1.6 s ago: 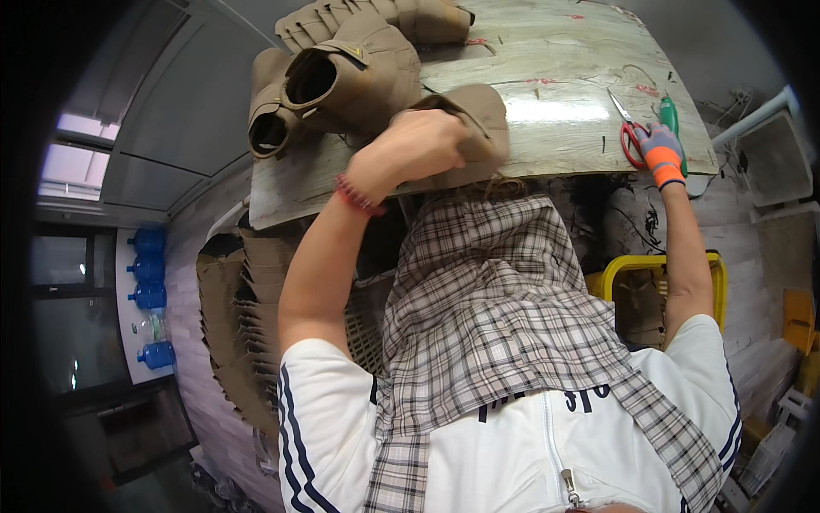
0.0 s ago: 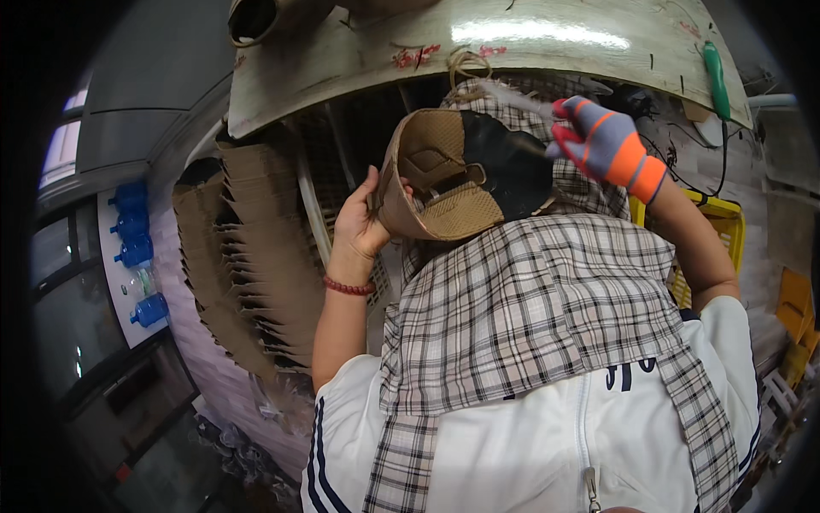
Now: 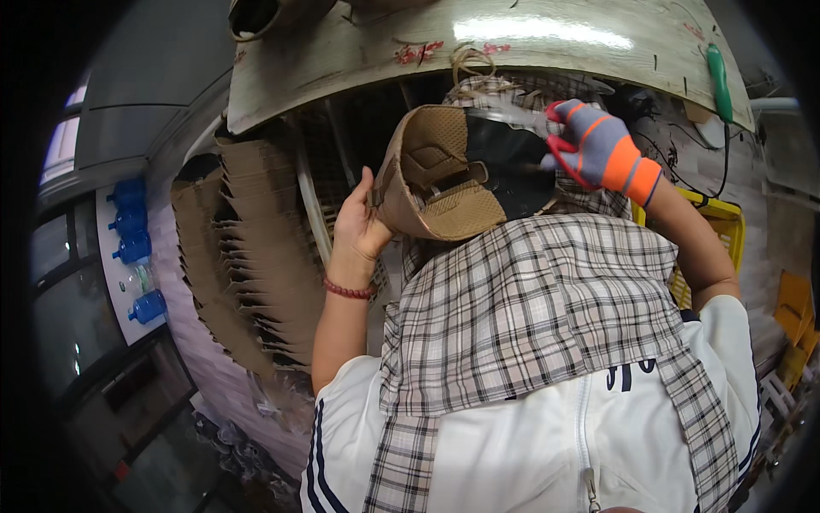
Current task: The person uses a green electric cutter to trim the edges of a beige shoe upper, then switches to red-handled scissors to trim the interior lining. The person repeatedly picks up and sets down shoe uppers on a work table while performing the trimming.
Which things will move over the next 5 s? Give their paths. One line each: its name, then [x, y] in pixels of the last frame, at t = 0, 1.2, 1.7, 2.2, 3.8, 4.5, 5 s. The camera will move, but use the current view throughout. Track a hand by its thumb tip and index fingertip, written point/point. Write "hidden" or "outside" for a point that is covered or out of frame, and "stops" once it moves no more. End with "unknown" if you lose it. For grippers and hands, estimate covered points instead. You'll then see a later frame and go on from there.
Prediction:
red-handled scissors: [541, 126] [529, 147] [543, 137] [527, 136] [551, 128] [529, 183] [504, 183]
left hand: [367, 172]/[395, 169] [411, 157]/[419, 141] [420, 146]/[434, 131] [420, 156]/[426, 141] [404, 172]/[396, 149] [412, 214]/[415, 193] [410, 217]/[414, 202]
right hand: [548, 143]/[554, 115] [545, 160]/[546, 134] [553, 154]/[559, 135] [544, 143]/[543, 122] [562, 151]/[562, 126] [548, 187]/[545, 163] [520, 193]/[519, 168]

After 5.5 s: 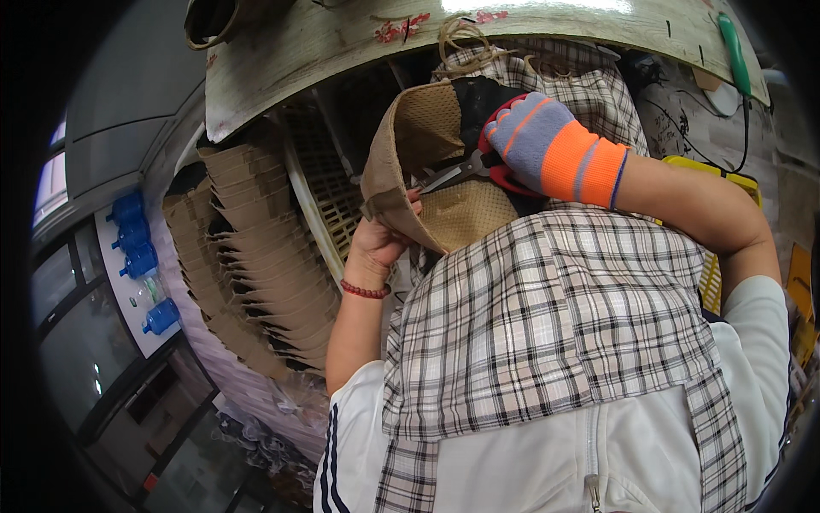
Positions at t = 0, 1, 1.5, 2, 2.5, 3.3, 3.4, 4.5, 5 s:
red-handled scissors: [475, 164] [511, 171] [478, 183] [472, 188] [488, 153] [483, 181] [496, 169] [541, 159] [610, 76]
beige shoe upper: [442, 164] [443, 171] [433, 178] [431, 182] [435, 180] [437, 179] [438, 175] [379, 201] outside
left hand: [404, 200]/[411, 189] [406, 215]/[412, 198] [410, 227]/[407, 205] [407, 233]/[404, 215] [372, 176]/[379, 157] [381, 175]/[382, 149] [388, 176]/[385, 150] [330, 202]/[327, 174] outside
right hand: [503, 161]/[500, 143] [532, 206]/[544, 159] [498, 214]/[519, 169] [488, 223]/[513, 174] [479, 171]/[540, 189] [482, 200]/[535, 186] [495, 185]/[545, 192] [557, 171]/[560, 182] [622, 80]/[573, 101]

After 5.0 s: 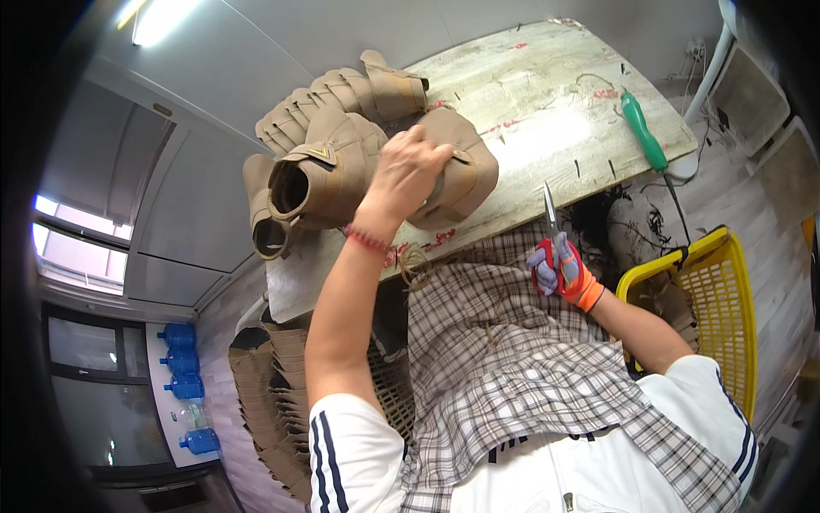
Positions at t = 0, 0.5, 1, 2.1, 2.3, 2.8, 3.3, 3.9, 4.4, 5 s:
red-handled scissors: [553, 233] [557, 233] [540, 249] [473, 310] [484, 295] [473, 307] [481, 290] [479, 272] [499, 346] [492, 326]
beige shoe upper: [451, 167] [505, 149] stops
beige shoe upper: [328, 169] [334, 166] [223, 166] [450, 343] [446, 339] [449, 343] [445, 343] [441, 339] [455, 353] [455, 356]
left hand: [436, 167]/[446, 158] [301, 158]/[315, 127] [185, 190]/[187, 173] [411, 357]/[416, 348] [401, 355]/[416, 348] [413, 358]/[411, 349] [404, 361]/[407, 349] [395, 348]/[396, 333] [423, 389]/[421, 367] [427, 392]/[429, 381]
right hand: [563, 232]/[533, 265] [566, 236]/[534, 264] [542, 255]/[525, 275] [490, 306]/[477, 295] [501, 295]/[491, 283] [489, 302]/[479, 290] [496, 294]/[489, 282] [493, 284]/[483, 267] [512, 347]/[509, 325] [506, 329]/[499, 311]

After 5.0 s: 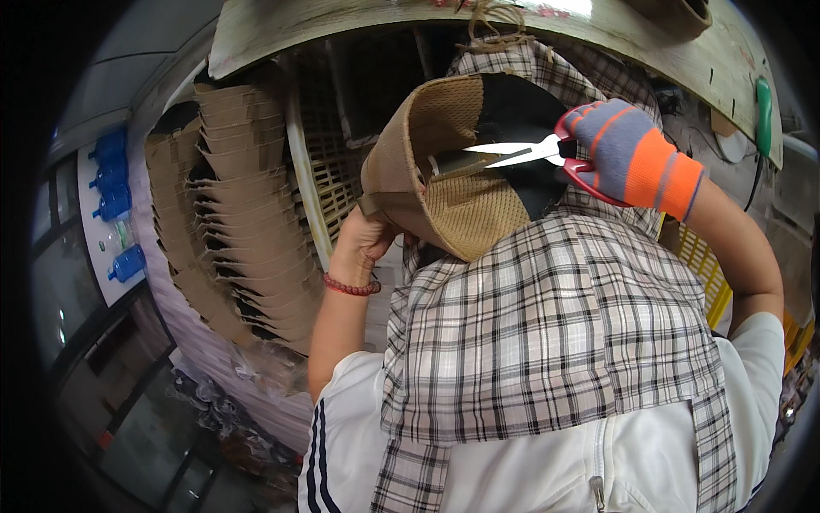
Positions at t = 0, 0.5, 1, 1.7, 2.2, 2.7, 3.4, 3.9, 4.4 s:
red-handled scissors: [547, 150] [488, 163] [536, 152] [529, 163] [496, 172] [527, 154] [498, 128] [510, 162] [538, 117]
beige shoe upper: [455, 164] [445, 166] [455, 166] [453, 164] [447, 166] [455, 163] [452, 161] [450, 159] [461, 143]
left hand: [412, 205]/[415, 188] [407, 203]/[416, 186] [413, 203]/[417, 180] [410, 199]/[416, 178] [417, 207]/[415, 179] [397, 190]/[400, 166] [367, 140]/[384, 123] [389, 142]/[398, 121] [417, 118]/[426, 103]
right hand: [566, 165]/[566, 137] [516, 167]/[514, 145] [557, 181]/[562, 130] [545, 206]/[559, 152] [511, 218]/[537, 168] [547, 174]/[569, 168] [480, 146]/[548, 174] [524, 200]/[556, 163] [563, 129]/[560, 106]

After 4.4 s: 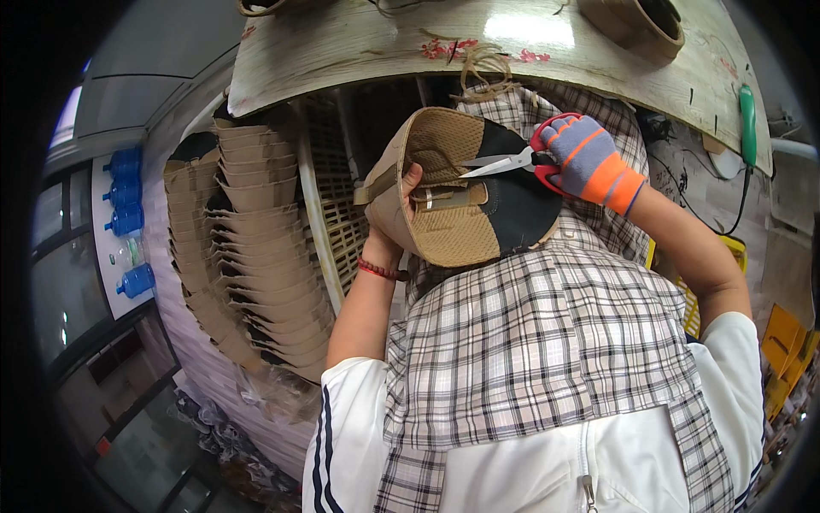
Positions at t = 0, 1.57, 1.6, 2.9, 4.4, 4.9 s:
red-handled scissors: [524, 159] [562, 192] [571, 190] [584, 159] [520, 158] [535, 149]
beige shoe upper: [455, 187] [425, 222] [407, 227] [623, 9] stops
beige shoe upper: hidden outside outside outside [456, 179] [460, 178]
left hand: [413, 165]/[422, 151] [397, 190]/[404, 167] [390, 198]/[394, 165] unknown
right hand: [548, 168]/[543, 146] [570, 218]/[562, 208] [584, 216]/[569, 210] [589, 177]/[560, 197] [542, 164]/[535, 140] [552, 160]/[553, 140]

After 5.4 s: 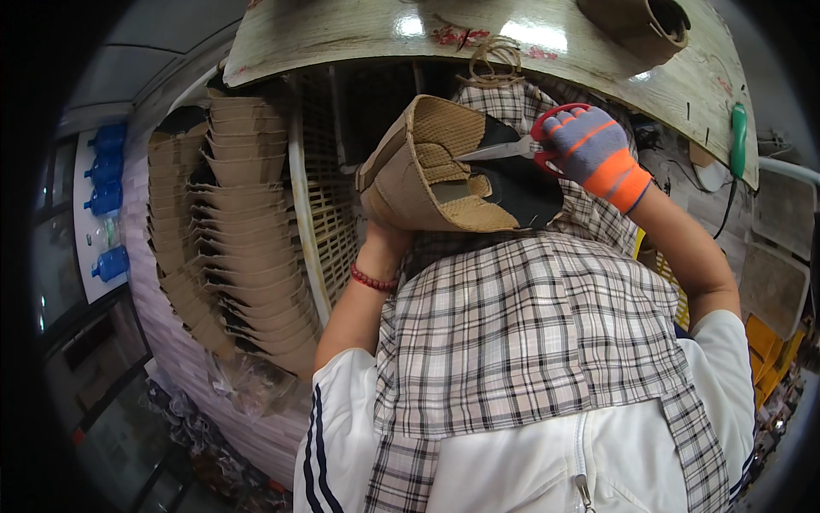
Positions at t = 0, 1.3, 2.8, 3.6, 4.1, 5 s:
red-handled scissors: [524, 147] [472, 198] [515, 208] [476, 202] [489, 191] [473, 177]
beige shoe upper: [452, 167] [430, 200] [439, 198] [431, 199] [435, 197] [436, 195]
left hand: [403, 160]/[411, 147] [400, 232]/[405, 218] [398, 229]/[400, 214] [408, 230]/[406, 214] [398, 218]/[403, 207] [385, 169]/[385, 154]
right hand: [548, 150]/[548, 133] [492, 203]/[491, 182] [540, 212]/[541, 192] [491, 241]/[507, 193] [513, 213]/[526, 197] [483, 190]/[519, 201]

